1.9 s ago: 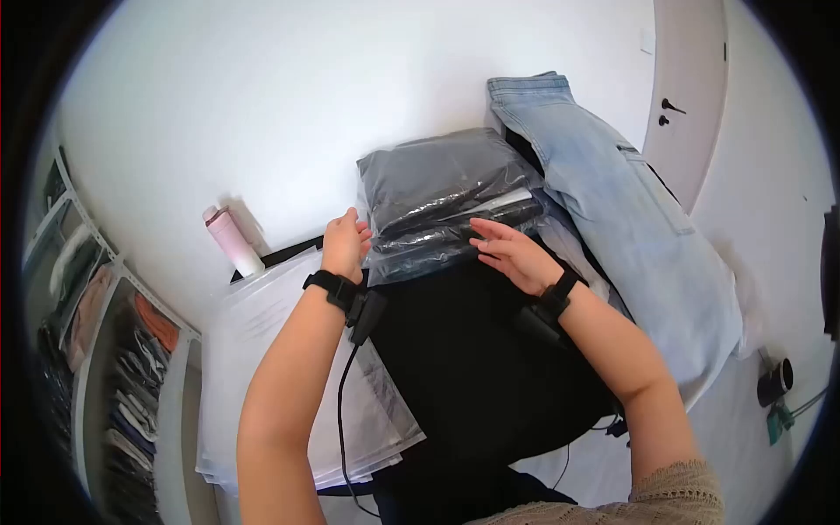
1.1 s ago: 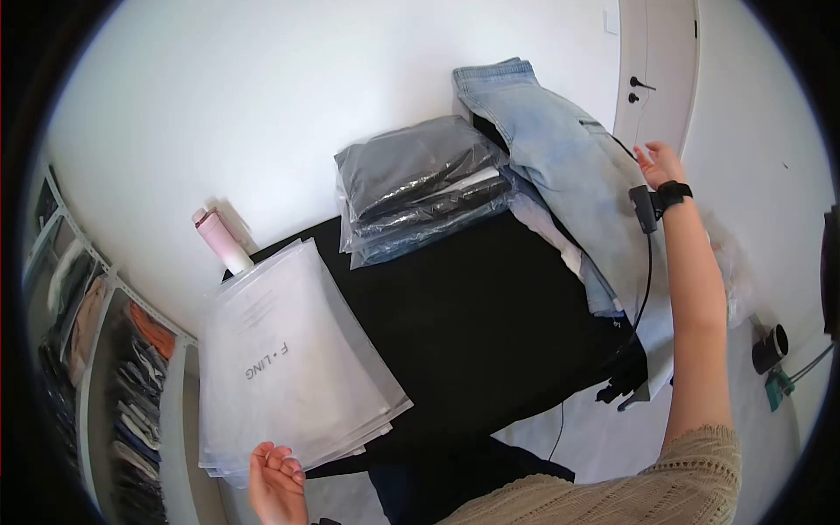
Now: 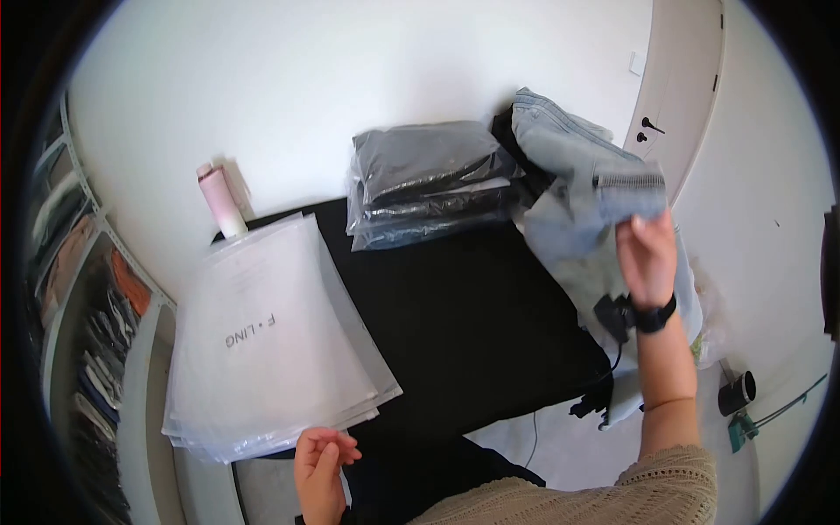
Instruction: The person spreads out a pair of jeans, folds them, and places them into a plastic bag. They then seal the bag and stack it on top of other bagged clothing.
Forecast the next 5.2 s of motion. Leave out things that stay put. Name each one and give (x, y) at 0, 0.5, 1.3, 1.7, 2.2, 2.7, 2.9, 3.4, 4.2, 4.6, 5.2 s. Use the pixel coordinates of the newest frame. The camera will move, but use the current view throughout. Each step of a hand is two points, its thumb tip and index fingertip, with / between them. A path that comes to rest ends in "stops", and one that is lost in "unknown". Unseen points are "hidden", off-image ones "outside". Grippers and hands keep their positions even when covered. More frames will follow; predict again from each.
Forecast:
light blue cargo jeans: (591, 210) (530, 327) (546, 327) (539, 316) (381, 366) (357, 397) (373, 402) (396, 395) (364, 368) (362, 380) (368, 382)
left hand: (326, 442)/(331, 433) (446, 397)/(442, 364) (504, 301)/(505, 268) (470, 245)/(468, 227) (101, 295)/(103, 290) (126, 383)/(128, 357) (179, 384)/(189, 357) (235, 359)/(231, 327) (234, 358)/(228, 327) (230, 352)/(224, 324) (228, 348)/(224, 321)
right hand: (635, 220)/(640, 185) (499, 458)/(486, 454) (598, 382)/(560, 382) (592, 397)/(575, 391) (587, 389)/(584, 384) (495, 421)/(513, 422) (522, 428)/(529, 429) (577, 379)/(594, 364) (596, 136)/(604, 128) (546, 323)/(548, 327) (522, 418)/(521, 394)

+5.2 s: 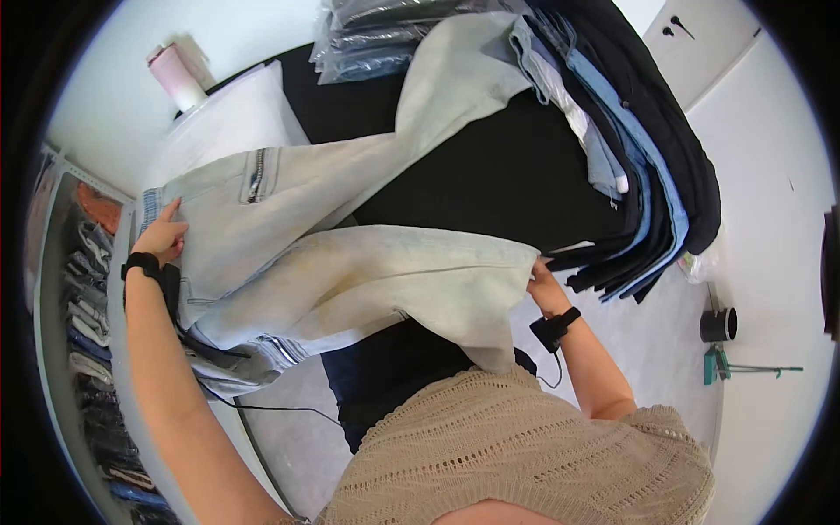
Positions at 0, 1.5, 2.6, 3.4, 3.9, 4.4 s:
light blue cargo jeans: (341, 236) (355, 209) (341, 172) (318, 210) (279, 246) (319, 222)
left hand: (184, 225)/(180, 198) (155, 218)/(145, 215) (138, 212)/(141, 223) (131, 403)/(114, 390) (136, 407)/(140, 390) (175, 406)/(179, 389)
right hand: (515, 283)/(514, 255) (530, 41)/(539, 39) outside (646, 109)/(653, 92) (691, 98)/(679, 99) (680, 150)/(683, 146)

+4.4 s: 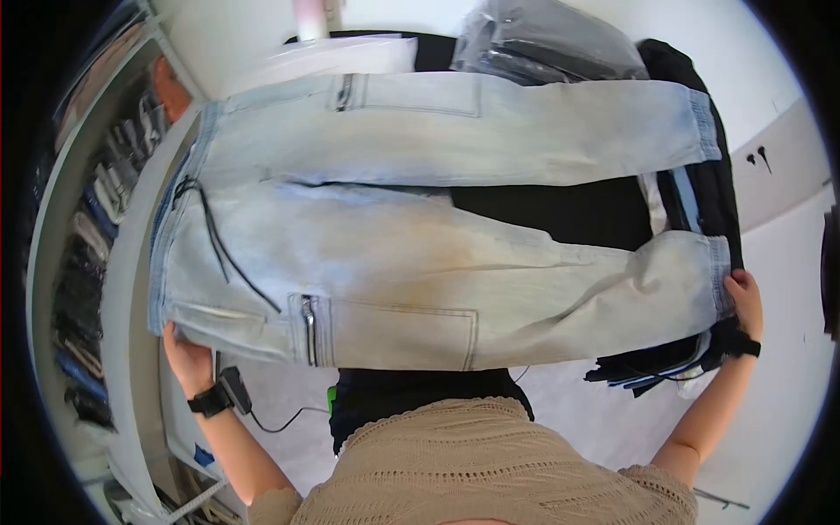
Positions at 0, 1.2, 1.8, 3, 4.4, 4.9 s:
light blue cargo jeans: (427, 217) (444, 217) (476, 213) (479, 199) (373, 158) (320, 262)
left hand: (170, 320)/(181, 305) (190, 287)/(173, 248) (449, 207)/(438, 199) (436, 177)/(430, 172) (187, 93)/(188, 87) (119, 320)/(131, 310)
right hand: (728, 278)/(731, 275) (719, 273)/(730, 275) (721, 281)/(727, 281) (727, 250)/(742, 242) (718, 100)/(710, 92) (681, 285)/(675, 286)

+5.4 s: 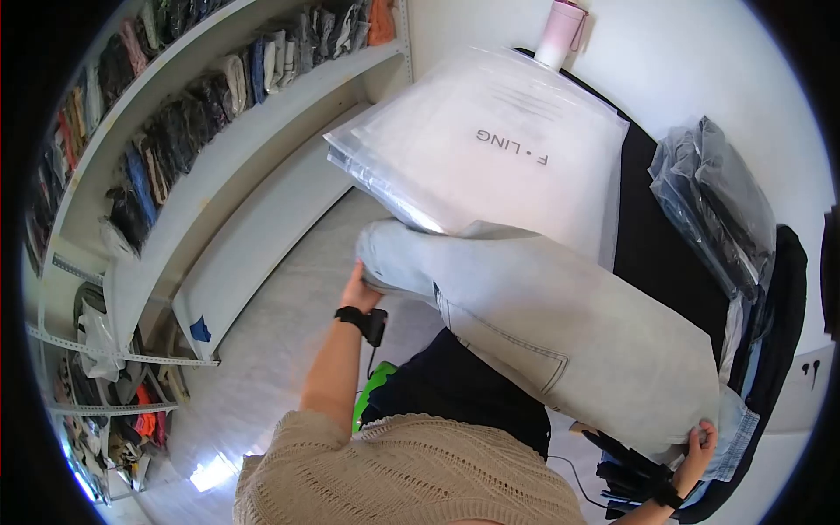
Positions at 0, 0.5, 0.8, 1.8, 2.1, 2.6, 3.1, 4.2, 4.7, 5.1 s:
light blue cargo jeans: (551, 322) (566, 337) (597, 356) (612, 380) (635, 386) (598, 371) (614, 392) (621, 254) (592, 193) (565, 187)
left hand: (359, 258)/(380, 256) (424, 270)/(443, 276) (423, 278)/(439, 285) (299, 284)/(311, 272) (283, 283)/(296, 268) (259, 274)/(276, 259) (193, 156)/(215, 134) (423, 124)/(407, 119) (410, 148)/(400, 158) (406, 146)/(401, 156)
right hand: (695, 431)/(702, 423) (694, 432)/(701, 423) (696, 437)/(706, 431) (705, 470)/(708, 465) (722, 475)/(719, 476) (721, 460)/(722, 479) (789, 441)/(784, 425) (679, 322)/(683, 286) (474, 180)/(489, 142) (566, 81)/(560, 96)

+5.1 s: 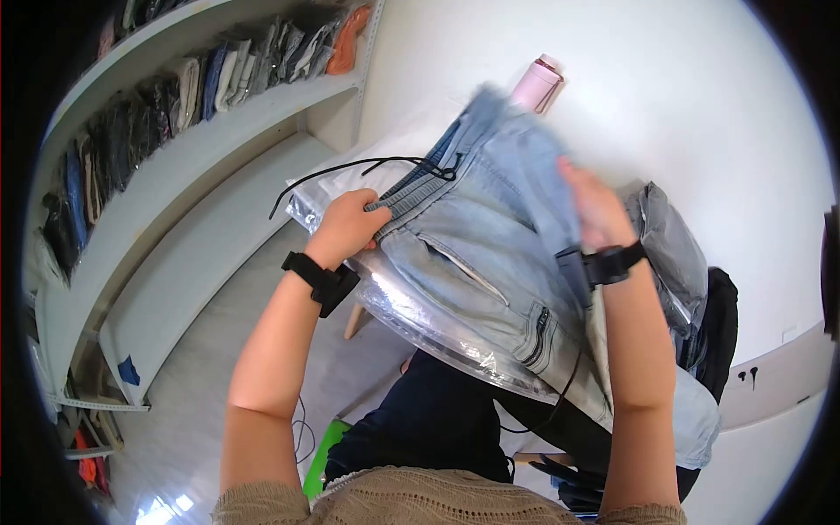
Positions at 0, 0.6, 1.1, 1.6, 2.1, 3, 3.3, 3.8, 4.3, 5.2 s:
light blue cargo jeans: (545, 269) (548, 278) (567, 302) (583, 333) (594, 347) (617, 362) (621, 376) (634, 391) (630, 385) (543, 347)
left hand: (386, 212)/(377, 221) (375, 204)/(380, 219) (394, 201)/(389, 215) (392, 205)/(388, 216) (381, 202)/(378, 211) (467, 313)/(516, 286) (426, 278)/(475, 258) (406, 278)/(450, 248) (408, 282)/(458, 252) (598, 224)/(598, 218)
right hand: (557, 167)/(543, 176) (446, 280)/(443, 250) (472, 369)/(474, 317) (610, 416)/(619, 403) (606, 415)/(614, 404) (605, 427)/(611, 420) (618, 429)/(623, 427) (679, 464)/(682, 468) (697, 465)/(687, 476) (695, 474)/(692, 464)

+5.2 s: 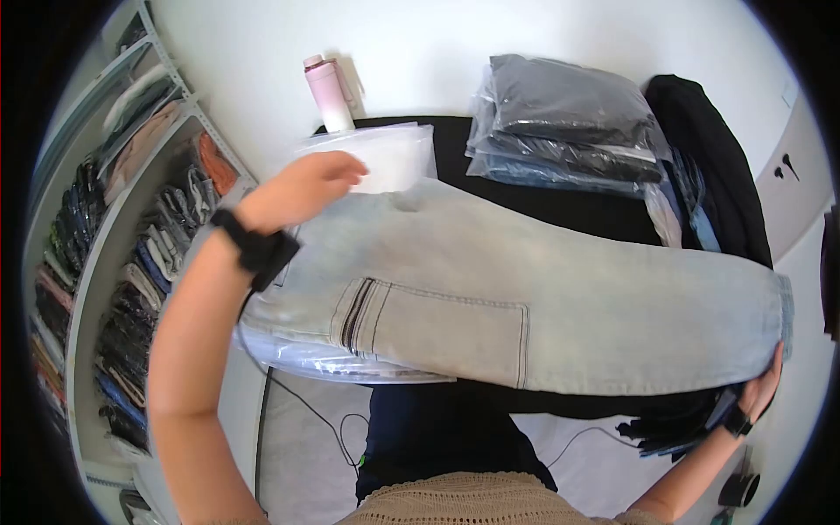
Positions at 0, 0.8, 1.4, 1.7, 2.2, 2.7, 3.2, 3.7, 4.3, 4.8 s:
light blue cargo jeans: (512, 295) (526, 294) (507, 310) (522, 291) (510, 306) (456, 299) (417, 292) (415, 291) (444, 306) hidden
left hand: (346, 185)/(360, 173) (450, 182)/(440, 183) (387, 176)/(385, 177) (349, 235)/(348, 204) (360, 307)/(376, 250) (374, 368)/(384, 337) (371, 369)/(381, 337) (372, 367)/(384, 338) (314, 355)/(316, 328) (268, 352)/(258, 318)
right hand: (779, 345)/(771, 332) (776, 372)/(777, 363) (781, 361)/(771, 351) (781, 359)/(771, 347) (780, 353)/(772, 339) (715, 286)/(712, 268) (510, 354)/(515, 302) (503, 363)/(507, 311) (505, 365)/(508, 322) unknown

